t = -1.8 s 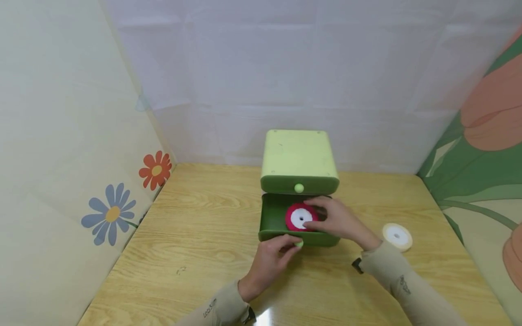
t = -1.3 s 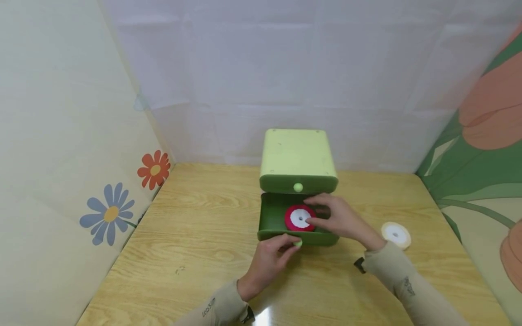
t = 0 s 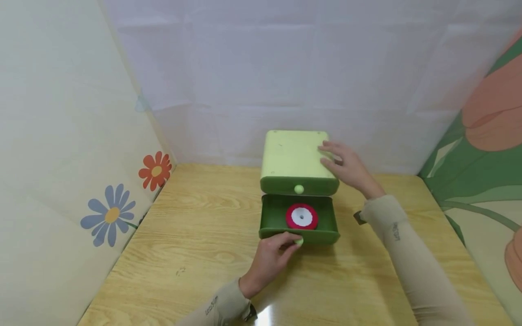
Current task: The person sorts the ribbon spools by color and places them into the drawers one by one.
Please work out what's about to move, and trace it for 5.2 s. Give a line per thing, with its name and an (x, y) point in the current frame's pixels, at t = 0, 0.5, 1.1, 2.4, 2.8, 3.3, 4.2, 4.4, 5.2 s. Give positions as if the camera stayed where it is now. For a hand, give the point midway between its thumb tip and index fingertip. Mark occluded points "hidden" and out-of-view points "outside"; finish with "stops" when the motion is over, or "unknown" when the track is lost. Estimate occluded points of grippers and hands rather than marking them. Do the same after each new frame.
red ribbon spool: (302, 217) (302, 212) (301, 205) hidden hidden hidden hidden hidden hidden
green drawer with round knob: (299, 224) (298, 221) (298, 216) (298, 208) (297, 206) stops
left hand: (292, 243) (292, 238) (291, 227) (291, 213) (291, 210) (290, 208) (287, 218) stops

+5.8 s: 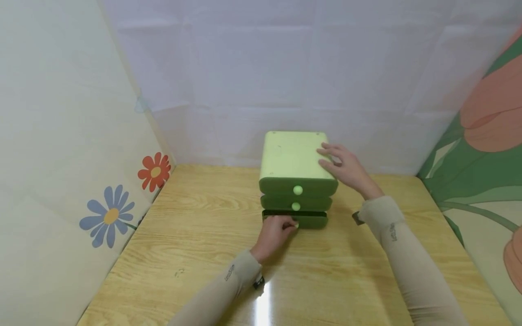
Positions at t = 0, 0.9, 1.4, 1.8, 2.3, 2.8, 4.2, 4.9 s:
green drawer with round knob: (295, 220) (295, 227) (295, 231) stops
left hand: (289, 226) (288, 241) (289, 248) (288, 253) (289, 257) stops

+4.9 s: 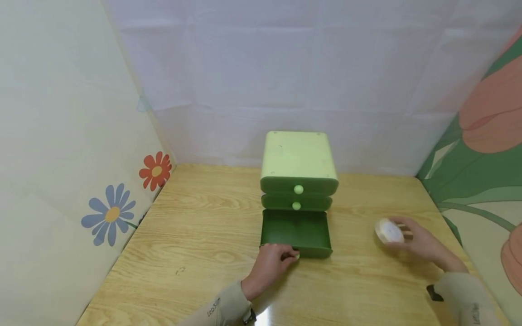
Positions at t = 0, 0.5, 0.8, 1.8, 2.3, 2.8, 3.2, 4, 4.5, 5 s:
cream ribbon spool: (389, 233) (376, 227) (364, 226) (325, 230) (316, 230) (313, 229) (305, 233) stops
right hand: (379, 232) (368, 225) (355, 225) (316, 229) (306, 231) (302, 230) (305, 228) (308, 211) (319, 155) (308, 153)

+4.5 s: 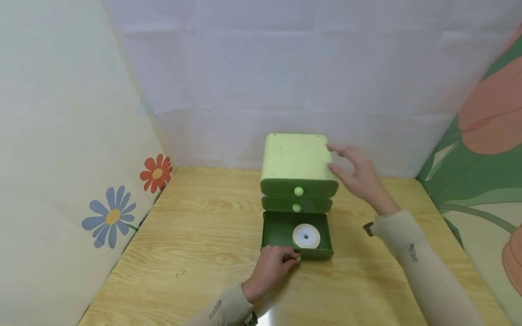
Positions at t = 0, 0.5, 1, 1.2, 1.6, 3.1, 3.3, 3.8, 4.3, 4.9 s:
cream ribbon spool: (306, 237) (306, 237) (306, 237) (306, 237) (306, 233) (304, 219) (304, 218) hidden hidden hidden
green drawer with round knob: (296, 236) (297, 237) (297, 237) (297, 237) (297, 234) (296, 226) (296, 225) (296, 222) stops
left hand: (291, 259) (291, 260) (291, 259) (291, 258) (291, 254) (290, 235) (290, 232) (289, 227) (289, 224) (289, 222)
right hand: (319, 157) (308, 155) stops

